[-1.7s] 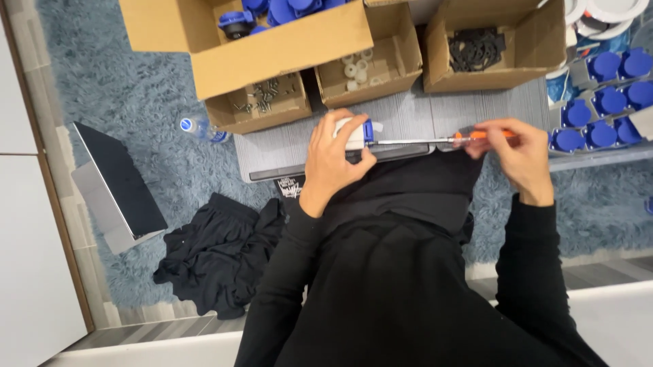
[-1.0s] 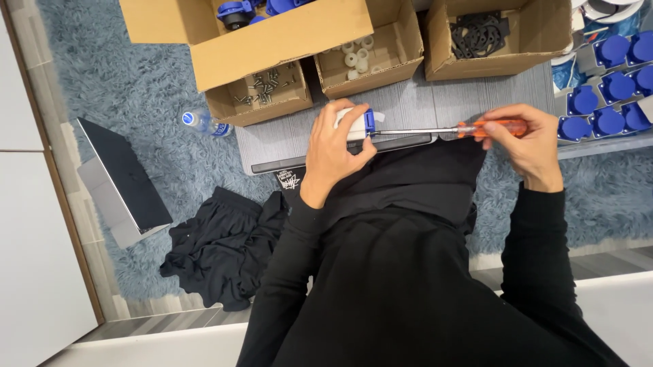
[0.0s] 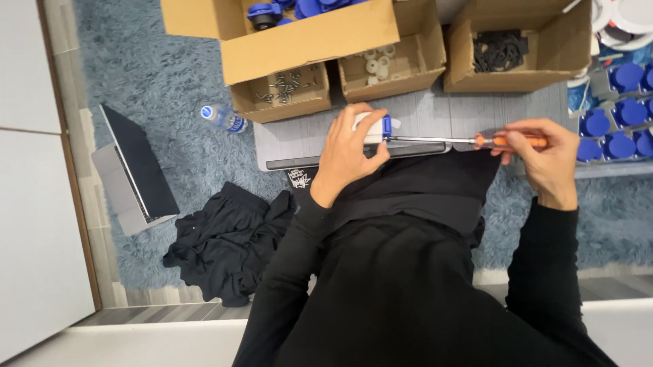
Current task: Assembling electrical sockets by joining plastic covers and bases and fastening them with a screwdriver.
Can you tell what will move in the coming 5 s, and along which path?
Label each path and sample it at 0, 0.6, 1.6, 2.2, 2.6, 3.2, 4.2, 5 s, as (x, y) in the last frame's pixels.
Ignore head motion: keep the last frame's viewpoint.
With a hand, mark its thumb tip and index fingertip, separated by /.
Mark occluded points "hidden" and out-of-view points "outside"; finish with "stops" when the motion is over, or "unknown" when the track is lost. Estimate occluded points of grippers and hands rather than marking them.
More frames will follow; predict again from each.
orange-handled screwdriver: (475, 141) (475, 140) (496, 125) (488, 134) (476, 139) stops
left hand: (381, 143)/(383, 110) (382, 143)/(382, 112) (322, 112)/(309, 113) (385, 146)/(382, 118) (384, 151)/(387, 119) stops
right hand: (510, 135)/(511, 127) (510, 143)/(513, 132) (526, 149)/(539, 127) (543, 135)/(548, 128) (528, 139)/(533, 131) (520, 136)/(520, 134) (509, 155)/(523, 142) (505, 158)/(513, 134)

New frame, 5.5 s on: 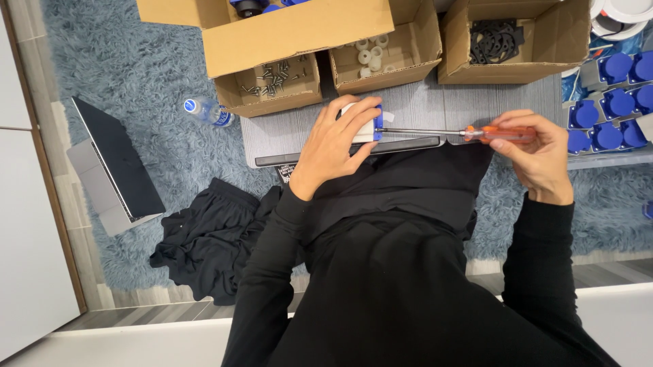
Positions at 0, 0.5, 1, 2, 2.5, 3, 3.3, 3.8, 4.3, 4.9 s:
orange-handled screwdriver: (463, 133) (462, 136) (461, 136) (458, 129) (458, 125) (458, 126) (466, 128) (484, 117) (481, 113) (483, 118)
left hand: (374, 143)/(377, 109) (375, 142)/(378, 109) (375, 135)/(376, 110) (375, 127)/(381, 104) (377, 126)/(382, 103) (376, 126)/(376, 108) (376, 128)/(382, 119) (301, 96)/(300, 91) (358, 126)/(350, 106) (385, 129)/(368, 96)
right hand: (494, 146)/(504, 127) (495, 144)/(501, 130) (495, 134)/(495, 128) (482, 134)/(487, 116) (489, 127)/(494, 110) (490, 126)/(491, 115) (500, 135)/(504, 123) (525, 133)/(523, 117) (536, 121)/(545, 110) (538, 121)/(547, 115)

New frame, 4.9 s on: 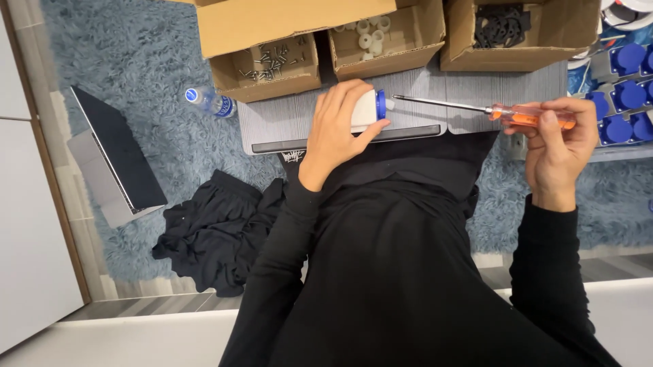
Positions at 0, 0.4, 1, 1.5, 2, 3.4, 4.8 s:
orange-handled screwdriver: (488, 110) (478, 116) (475, 121) (472, 124) (468, 127) (465, 128) (462, 132)
left hand: (388, 121)/(370, 87) (386, 123)/(374, 100) (385, 125)/(382, 103) stops
right hand: (545, 113)/(554, 107) (535, 117)/(544, 109) (529, 121)/(540, 113) (522, 117)/(519, 113) (502, 143)/(515, 124) (501, 139)/(503, 119) (501, 129)/(496, 122)

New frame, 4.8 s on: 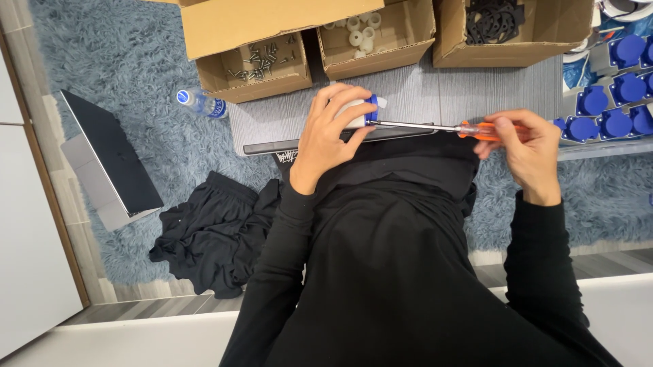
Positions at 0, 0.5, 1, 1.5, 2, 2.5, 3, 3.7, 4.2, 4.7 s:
orange-handled screwdriver: (457, 128) (459, 127) (460, 128) (461, 127) (461, 130) (463, 127) (469, 126) (484, 113) stops
small metal screw: hidden hidden hidden (368, 122) (368, 123) (368, 123) (371, 122) (271, 68) hidden hidden
left hand: (372, 125)/(375, 107) (373, 126)/(375, 106) (373, 126)/(376, 107) (369, 125)/(374, 109) (366, 126)/(372, 109) (368, 126)/(372, 111) (370, 122)/(372, 111) (279, 76)/(271, 83) (369, 126)/(353, 88) (379, 126)/(364, 91)
right hand: (497, 125)/(492, 119) (489, 141)/(498, 117) (489, 143)/(501, 119) (495, 140)/(504, 125) (495, 136)/(501, 120) (493, 146)/(506, 141) (500, 147)/(514, 147) (520, 131)/(533, 122) (535, 118)/(546, 100) (548, 104)/(556, 99)

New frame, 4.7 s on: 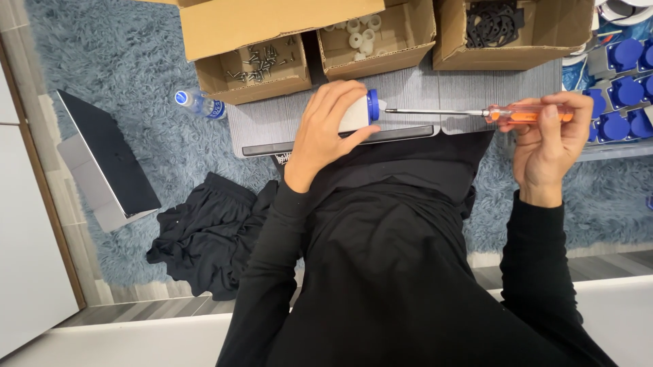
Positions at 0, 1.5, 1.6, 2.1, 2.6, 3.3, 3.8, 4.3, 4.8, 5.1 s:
orange-handled screwdriver: (482, 113) (466, 119) (466, 119) (465, 119) (464, 121) (464, 121) (462, 124) stops
left hand: (379, 126)/(365, 92) (376, 127)/(376, 106) stops
right hand: (547, 107)/(555, 101) (521, 110)/(527, 105) (521, 109)/(527, 105) (521, 109)/(527, 106) (522, 109)/(518, 111) (515, 110)/(517, 108) (499, 134)/(514, 118) (495, 132)/(504, 118) (495, 125)/(495, 119) (492, 141)/(506, 122)

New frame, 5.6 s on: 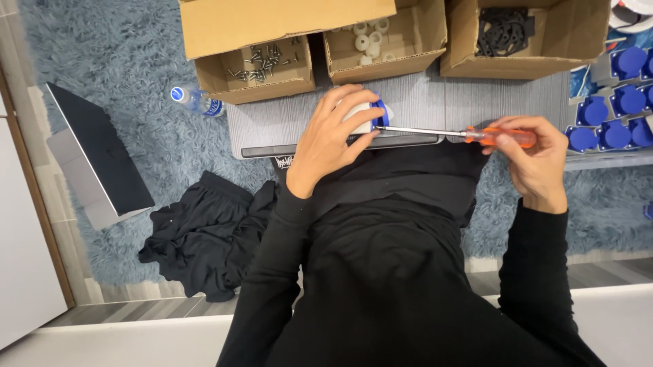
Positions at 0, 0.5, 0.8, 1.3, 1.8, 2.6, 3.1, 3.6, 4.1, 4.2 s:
orange-handled screwdriver: (463, 134) (466, 133) (466, 132) (468, 134) (468, 133) (461, 135) (461, 133) (472, 133) (478, 110) (476, 109)
white socket with blue cover: (367, 117) (367, 116) (366, 116) (367, 117) (365, 117) (363, 119) (363, 118) (361, 119) (351, 122) (351, 122)
small metal screw: hidden hidden hidden hidden hidden (371, 130) (373, 130) (378, 127) (333, 99) (312, 88)
left hand: (377, 132)/(382, 110) (377, 131)/(381, 113) (376, 132)/(380, 114) (375, 132)/(380, 115) (372, 133)/(379, 115) (371, 133)/(375, 119) (372, 133)/(375, 120) (377, 130)/(376, 119) (328, 106)/(325, 104) (309, 97)/(304, 94)
right hand: (499, 139)/(507, 127) (501, 136)/(505, 123) (499, 146)/(504, 121) (496, 149)/(511, 127) (510, 134)/(510, 126) (506, 127)/(499, 123) (506, 131)/(499, 122) (509, 145)/(518, 134) (512, 125)/(524, 114) (509, 123)/(522, 110)

